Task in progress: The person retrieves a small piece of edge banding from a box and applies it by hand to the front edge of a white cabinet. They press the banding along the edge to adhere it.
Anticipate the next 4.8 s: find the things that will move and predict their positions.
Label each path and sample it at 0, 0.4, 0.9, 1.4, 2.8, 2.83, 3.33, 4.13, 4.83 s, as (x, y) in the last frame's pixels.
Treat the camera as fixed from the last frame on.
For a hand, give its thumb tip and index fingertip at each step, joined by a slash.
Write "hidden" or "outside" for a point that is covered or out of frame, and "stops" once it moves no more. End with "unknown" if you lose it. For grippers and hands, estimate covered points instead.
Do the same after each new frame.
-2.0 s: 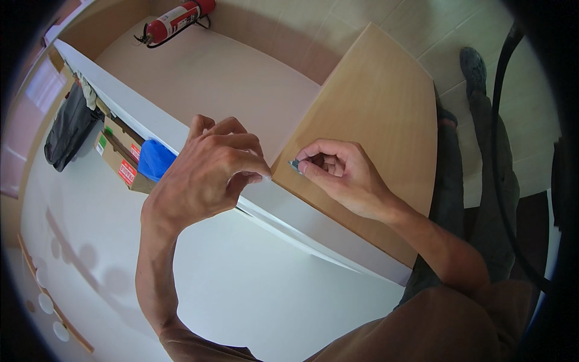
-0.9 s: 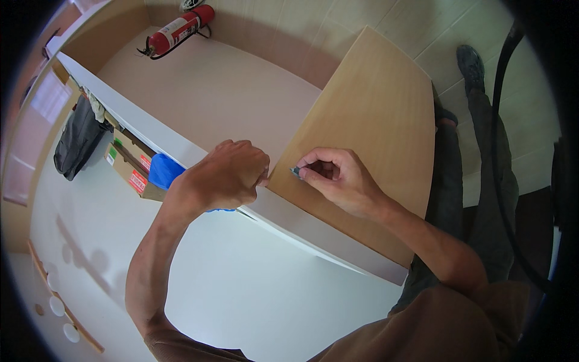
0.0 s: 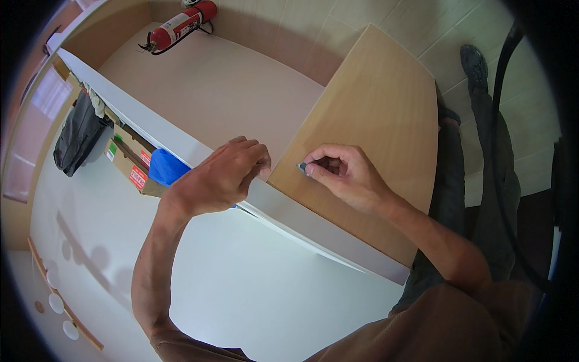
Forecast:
left hand: (253, 170)/(256, 172) (263, 183)/(273, 182) (251, 183)/(257, 179) (248, 181)/(256, 175) (248, 179)/(251, 185) (249, 179)/(251, 184) (236, 154)/(240, 152) (193, 113)/(191, 123) (197, 109)/(191, 117)
right hand: (307, 167)/(307, 169) (310, 167)/(308, 169) (310, 166)/(309, 167) (307, 169)/(304, 169) (306, 174)/(303, 175) (306, 174)/(303, 175) (306, 171)/(303, 169) (284, 176)/(281, 173) (286, 169)/(293, 168)

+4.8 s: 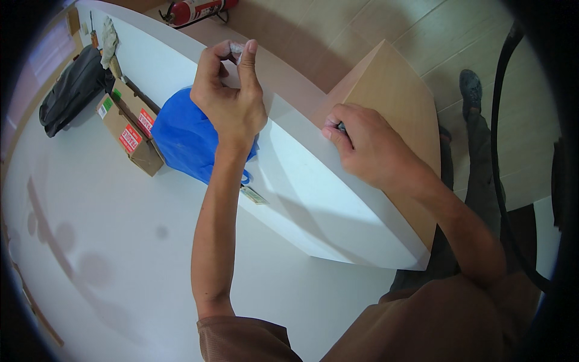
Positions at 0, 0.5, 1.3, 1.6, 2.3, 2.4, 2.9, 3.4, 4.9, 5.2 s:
small dark grey scraper piece: (341, 128) (343, 131) (341, 119) (340, 126) (352, 132) (353, 134) (338, 131) (347, 134) (341, 130) (335, 137)
left hand: (254, 46)/(242, 54) (252, 47)/(242, 55) (252, 44)/(240, 54) (254, 44)/(242, 53) (250, 43)/(239, 54) (251, 43)/(238, 50) (249, 42)/(236, 49) (246, 44)/(235, 54) (240, 47)/(229, 56) (244, 45)/(232, 53)
right hand: (332, 131)/(335, 135) (337, 133)/(340, 133) (332, 136)/(338, 133) (335, 139)/(343, 131) (334, 140)/(330, 132) (332, 140)/(332, 133) (334, 135)/(337, 132) (334, 137)/(328, 133) (347, 141)/(339, 127) (339, 147)/(335, 135)

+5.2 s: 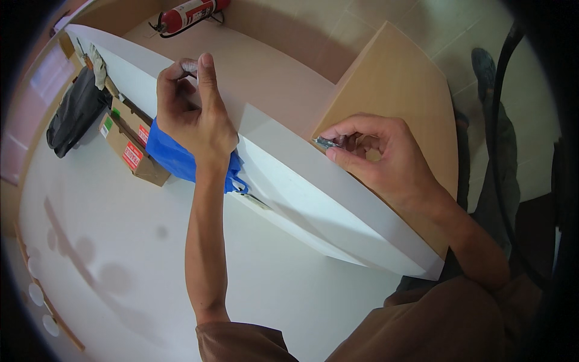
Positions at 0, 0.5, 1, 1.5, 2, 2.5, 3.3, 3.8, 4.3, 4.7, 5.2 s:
small dark grey scraper piece: (326, 143) (316, 143) (321, 149) (349, 177) (371, 197) (341, 173) (337, 169) (372, 197) (360, 189) (350, 182) (353, 182)
left hand: (208, 56)/(200, 67) (212, 55)/(202, 66) (212, 57)/(203, 68) (201, 54)/(193, 64) (198, 55)/(192, 67) (201, 59)/(196, 70) (205, 58)/(196, 68) (199, 53)/(192, 64) (191, 54)/(186, 64) (191, 54)/(187, 63) (201, 55)/(194, 64)
right hand: (331, 154)/(327, 140) (328, 149)/(325, 146) (338, 159)/(334, 154) (370, 189)/(365, 187) (375, 201)/(375, 198) (360, 189)/(358, 184) (342, 169)/(340, 167) (386, 206)/(382, 202) (383, 208)/(378, 203) (372, 199)/(367, 195) (356, 178)/(353, 177)

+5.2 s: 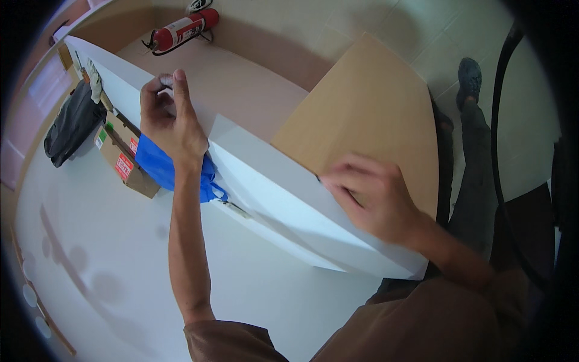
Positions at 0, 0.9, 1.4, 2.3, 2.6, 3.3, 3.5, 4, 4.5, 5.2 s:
small dark grey scraper piece: (319, 178) (375, 218) (335, 191) (389, 233) (344, 194) (305, 163) (273, 135) (421, 229) (406, 246) (391, 233)
left hand: (182, 71)/(177, 79) (175, 67)/(172, 75) (168, 66)/(165, 76) (163, 69)/(162, 76) (169, 68)/(167, 74) (182, 63)/(178, 71) (178, 62)/(177, 68) (162, 70)/(160, 77) (150, 70)/(148, 77) (154, 67)/(151, 74)
right hand: (322, 174)/(319, 173) (382, 222)/(377, 218) (356, 208)/(351, 207) (395, 239)/(393, 234) (366, 211)/(360, 207) (316, 163)/(322, 166) (297, 143)/(301, 146) (419, 240)/(419, 231) (414, 252)/(412, 244) (401, 241)/(398, 236)

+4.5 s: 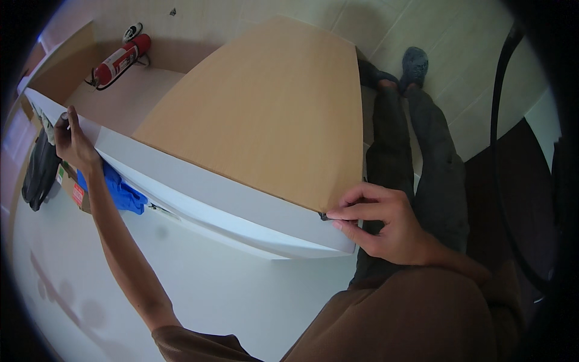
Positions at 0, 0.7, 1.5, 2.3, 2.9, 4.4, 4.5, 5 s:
small dark grey scraper piece: (325, 216) (294, 202) (307, 211) (350, 227) (340, 224) (341, 223) (343, 223) (330, 214)
right hand: (341, 222)/(332, 212) (314, 211)/(304, 204) (317, 215)/(306, 209) (356, 233)/(347, 224) (348, 229)/(338, 220) (353, 231)/(346, 224) (354, 229)/(347, 222) (346, 222)/(339, 216)

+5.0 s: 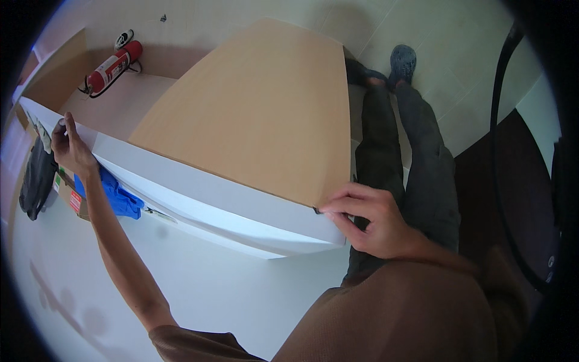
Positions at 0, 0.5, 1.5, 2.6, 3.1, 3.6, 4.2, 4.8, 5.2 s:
small dark grey scraper piece: (318, 210) (351, 202) (362, 210) (356, 215) (369, 200) (351, 219) (344, 219) (346, 220) (338, 218)
right hand: (334, 217)/(326, 212) (357, 212)/(347, 198) (359, 218)/(357, 201) (358, 220)/(357, 214) (369, 209)/(369, 199) (354, 226)/(350, 217) (348, 225)/(344, 216) (349, 221)/(348, 216) (345, 219)/(344, 215)

